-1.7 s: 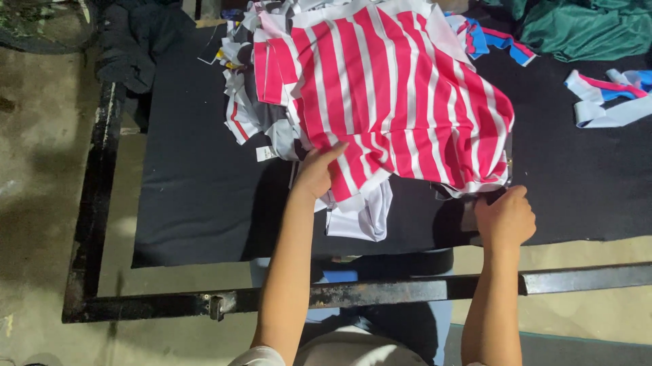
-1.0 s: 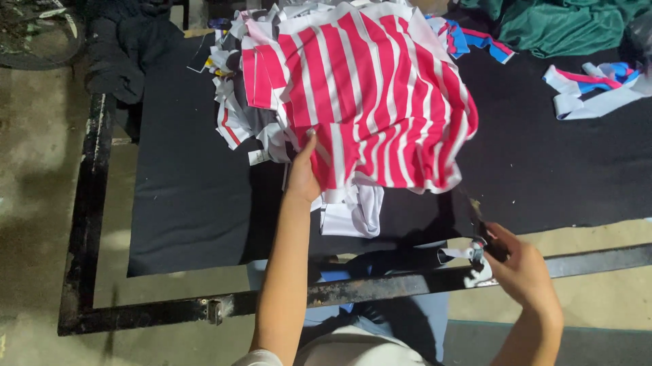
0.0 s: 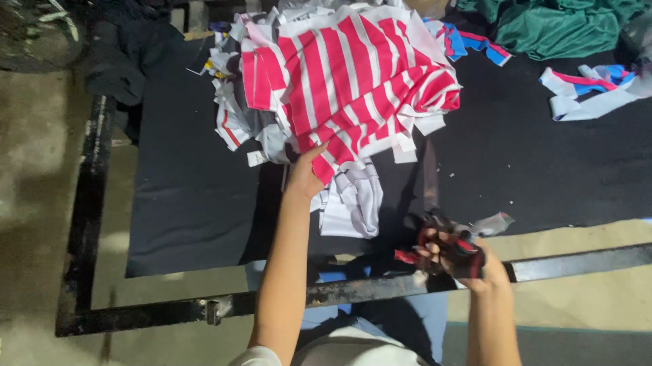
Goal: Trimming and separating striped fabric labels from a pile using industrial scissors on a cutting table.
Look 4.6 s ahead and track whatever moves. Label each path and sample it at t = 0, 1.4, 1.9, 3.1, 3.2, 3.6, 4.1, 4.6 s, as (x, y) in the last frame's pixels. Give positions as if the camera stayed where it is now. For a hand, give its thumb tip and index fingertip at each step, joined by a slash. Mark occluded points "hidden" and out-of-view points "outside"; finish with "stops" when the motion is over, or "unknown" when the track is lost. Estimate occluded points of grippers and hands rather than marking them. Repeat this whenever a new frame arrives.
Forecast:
large scissors with cloth-wrapped handles: (433, 211) (386, 237) (383, 231) (372, 205) stops
left hand: (329, 135)/(328, 132) (333, 145)/(321, 132) (340, 153)/(331, 124) (354, 173)/(346, 134) (361, 184)/(348, 134) stops
right hand: (436, 242)/(431, 233) (418, 292)/(378, 253) (411, 294)/(376, 249) (389, 266)/(361, 236) (380, 268)/(360, 236) (371, 253)/(364, 247) (369, 249)/(365, 251) (371, 254)/(360, 241)

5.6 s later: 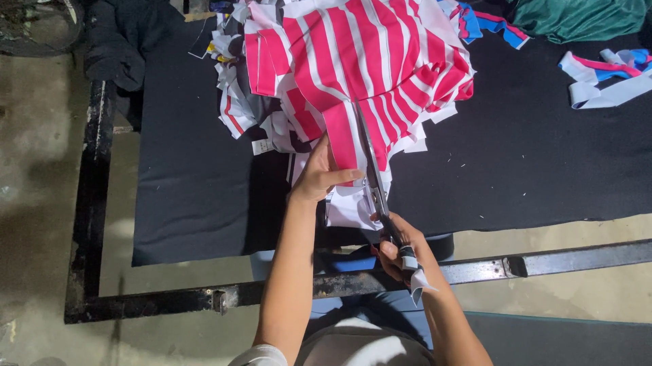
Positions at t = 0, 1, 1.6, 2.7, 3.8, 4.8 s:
large scissors with cloth-wrapped handles: (377, 195) (379, 191) (376, 212) (371, 204) stops
left hand: (364, 182)/(350, 126) (361, 185)/(333, 109) (343, 130)/(348, 131) (328, 131)/(320, 121) (335, 131)/(325, 119) (337, 132)/(327, 120)
right hand: (379, 242)/(368, 226) (392, 237)/(374, 227) (391, 263)/(370, 239) (374, 258)/(364, 227) (378, 247)/(369, 237) (373, 246)/(364, 233)

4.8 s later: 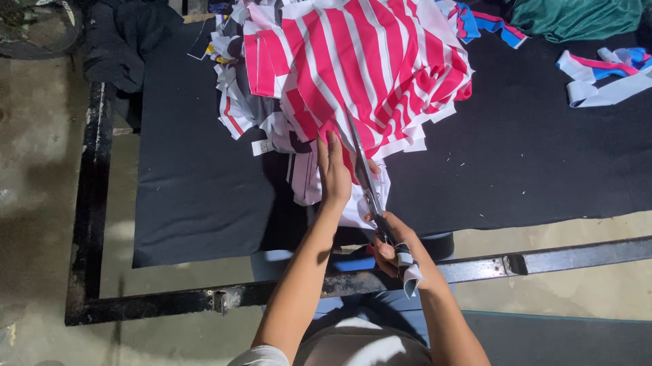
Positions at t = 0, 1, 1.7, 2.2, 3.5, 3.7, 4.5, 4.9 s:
large scissors with cloth-wrapped handles: (372, 199) (370, 202) (369, 201) (389, 226) (384, 231) (381, 220) (374, 200) (378, 197)
left hand: (335, 132)/(326, 120) (333, 134)/(326, 120) (335, 133)/(326, 121) (339, 126)/(331, 155) (331, 130)/(322, 131) (330, 130)/(324, 128) (321, 130)/(335, 138) (331, 136)/(333, 128)
right hand: (372, 245)/(364, 232) (371, 245)/(361, 229) (370, 245)/(359, 228) (390, 273)/(382, 240) (424, 275)/(377, 242) (423, 269)/(377, 232) (389, 243)/(368, 207) (393, 234)/(376, 223)

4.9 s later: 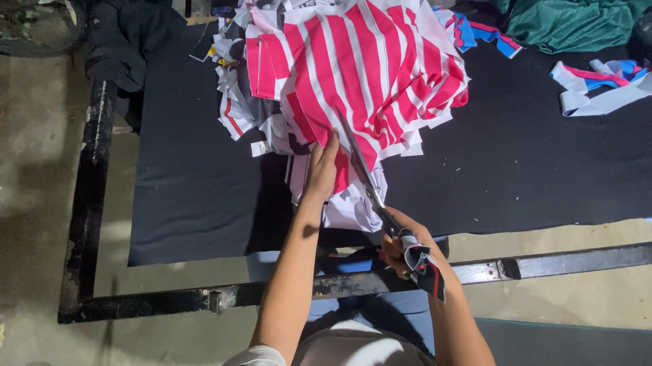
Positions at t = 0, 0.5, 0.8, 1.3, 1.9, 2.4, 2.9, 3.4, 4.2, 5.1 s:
left hand: (332, 138)/(334, 130) (333, 137)/(339, 130) (330, 138)/(339, 131) (333, 136)/(333, 127) (331, 133)/(338, 129) (333, 133)/(341, 138) (333, 133)/(336, 134) (337, 134)/(340, 130) (341, 137)/(346, 132) (338, 143)/(347, 135)
right hand: (391, 235)/(375, 225) (384, 230)/(368, 207) (386, 232)/(369, 221) (386, 225)/(370, 222) (385, 226)/(370, 207) (377, 226)/(367, 201) (377, 229)/(365, 211) (376, 231)/(366, 229) (378, 229)/(365, 213) (376, 229)/(365, 227)

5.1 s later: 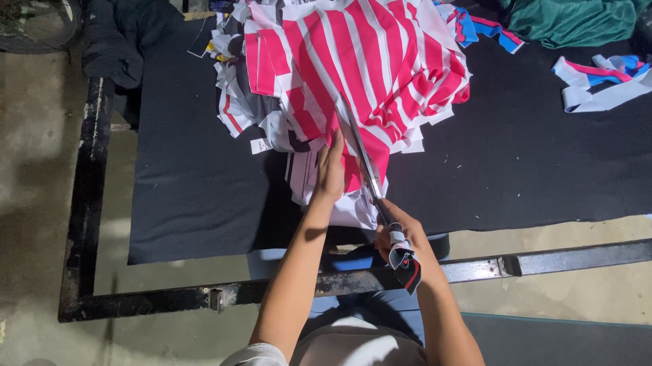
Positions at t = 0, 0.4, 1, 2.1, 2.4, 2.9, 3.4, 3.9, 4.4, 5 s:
pink and white striped fabric: (372, 76) (373, 76) (374, 76) (374, 76) (374, 76) (385, 64) (381, 91) (385, 94) (384, 96) (414, 93)
large scissors with cloth-wrapped handles: (374, 189) (375, 189) (373, 191) (508, 147) (505, 136) (510, 134) stops
left hand: (338, 141)/(347, 133) (337, 136)/(349, 140) (337, 131)/(344, 150) (334, 127)/(338, 127) (338, 127)/(333, 132) (399, 139)/(404, 141) (368, 127)/(353, 133) (315, 121)/(311, 117) (316, 122)/(310, 118) (415, 171)/(409, 153)
right hand: (376, 227)/(366, 226) (376, 226)/(369, 233) (372, 227)/(369, 234) (484, 160)/(504, 174) (482, 156)/(500, 141) (399, 162)/(417, 134) (403, 178)/(396, 177) (463, 135)/(462, 133) (455, 139)/(459, 128) (405, 169)/(433, 120)

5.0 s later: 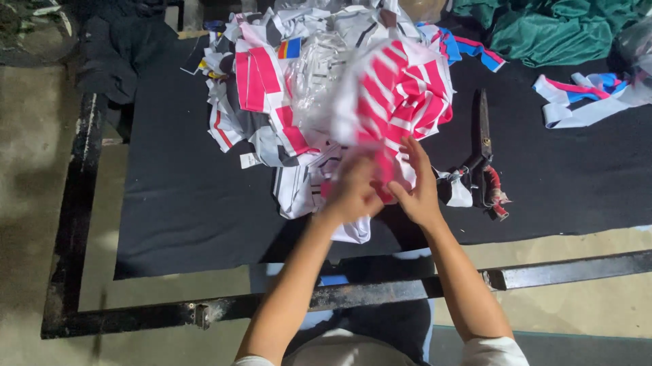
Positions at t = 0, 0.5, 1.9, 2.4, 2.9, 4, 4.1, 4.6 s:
pink and white striped fabric: (392, 112) (437, 144) (396, 85) (362, 100) (385, 111) (375, 151) (375, 152) (432, 176)
left hand: (395, 187)/(389, 169) (388, 200)/(394, 195) (377, 169)/(368, 164) (340, 148)/(341, 152) (306, 143)/(304, 147) (349, 162)/(333, 136) (353, 175)/(333, 141) (342, 181)/(340, 180)
right hand: (385, 184)/(412, 137) (529, 169)/(526, 175) unknown

